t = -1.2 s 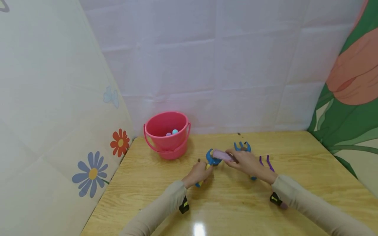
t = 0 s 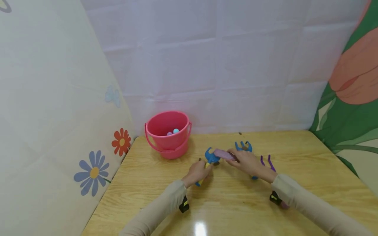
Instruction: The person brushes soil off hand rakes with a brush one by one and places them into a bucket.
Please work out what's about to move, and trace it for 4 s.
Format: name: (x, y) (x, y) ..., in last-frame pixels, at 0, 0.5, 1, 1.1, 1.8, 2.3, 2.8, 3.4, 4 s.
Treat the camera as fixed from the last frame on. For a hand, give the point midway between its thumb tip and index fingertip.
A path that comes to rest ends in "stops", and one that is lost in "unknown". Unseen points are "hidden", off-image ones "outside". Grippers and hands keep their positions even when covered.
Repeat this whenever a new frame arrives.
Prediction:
pink scrub brush: (224, 155) (227, 155) (233, 154) (233, 154) (236, 152) (238, 152) (241, 151) stops
blue hand rake with yellow handle: (208, 165) (209, 165) (206, 163) (205, 163) (199, 157) (197, 149) (195, 138) (189, 132) (178, 126)
left hand: (212, 170) (213, 171) (208, 169) (208, 169) (201, 161) (198, 154) (196, 143) (191, 137) (179, 131)
right hand: (229, 157) (231, 157) (238, 156) (238, 156) (241, 154) (244, 153) (247, 153) (247, 153) (250, 152)

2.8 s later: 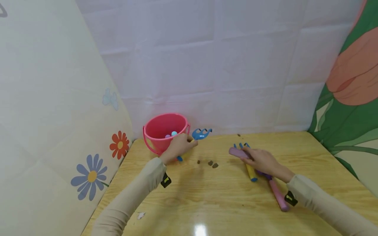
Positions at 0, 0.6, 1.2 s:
blue hand rake with yellow handle: (193, 141) (187, 134) (176, 129)
left hand: (194, 146) (189, 139) (177, 133)

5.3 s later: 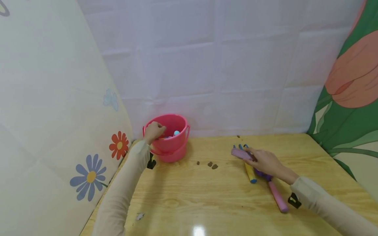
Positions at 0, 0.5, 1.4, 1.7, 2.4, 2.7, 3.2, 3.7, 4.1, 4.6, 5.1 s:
pink scrub brush: (242, 155) (244, 156) (252, 152) (253, 152) (258, 151) stops
left hand: (163, 132) (161, 130) (166, 131) (169, 130) (174, 131) (178, 132) (190, 136) (201, 144) (210, 153) (225, 161) (236, 165)
right hand: (248, 156) (250, 158) (257, 154) (260, 154) (265, 153) (266, 152) stops

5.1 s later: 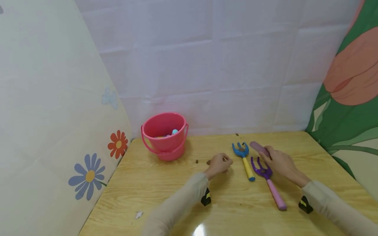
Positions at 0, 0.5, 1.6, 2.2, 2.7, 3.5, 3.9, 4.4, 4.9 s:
pink scrub brush: (259, 149) (258, 149) (257, 149) (257, 151) (254, 150) (248, 151) (244, 151) (237, 151) (233, 151)
blue hand rake with yellow handle: (245, 161) (245, 161) (245, 161) (241, 161) (236, 161) (227, 158) (221, 159) (214, 159) (213, 158)
left hand: (235, 164) (243, 164) (251, 168) (248, 167) (242, 166) (234, 163) (227, 163) (220, 164) (219, 163)
right hand: (266, 151) (265, 152) (264, 152) (263, 152) (261, 152) (254, 153) (249, 153) (242, 153) (238, 153)

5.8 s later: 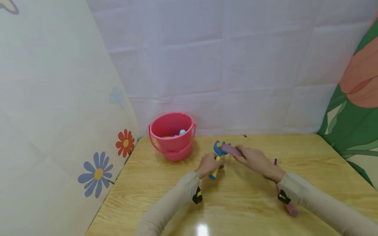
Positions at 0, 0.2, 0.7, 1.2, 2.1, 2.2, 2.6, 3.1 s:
pink scrub brush: (232, 151) (230, 148) (229, 150) (230, 148) (236, 148) (236, 148) (241, 148) (243, 149)
blue hand rake with yellow handle: (218, 159) (217, 159) (215, 159) (216, 159) (212, 158) (211, 158) (208, 151) (201, 136)
left hand: (225, 165) (223, 165) (221, 165) (221, 165) (218, 165) (217, 165) (212, 158) (205, 140)
right hand: (237, 153) (234, 152) (234, 153) (235, 151) (240, 150) (241, 151) (247, 152) (249, 152)

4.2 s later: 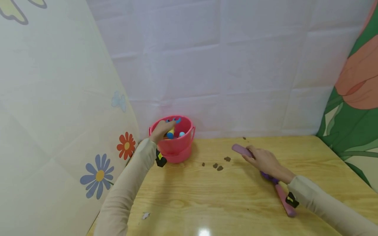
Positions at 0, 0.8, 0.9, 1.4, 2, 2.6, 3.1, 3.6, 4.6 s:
pink scrub brush: (242, 151) (243, 151) (243, 152) (243, 152) (243, 152) (245, 152) (249, 152) (256, 152) (267, 152)
left hand: (174, 127) (173, 129) (172, 129) (172, 132) (171, 131) (172, 130) (174, 130) (175, 130) (187, 132)
right hand: (248, 153) (248, 154) (248, 154) (248, 155) (249, 155) (251, 155) (254, 153) (262, 154) (274, 155)

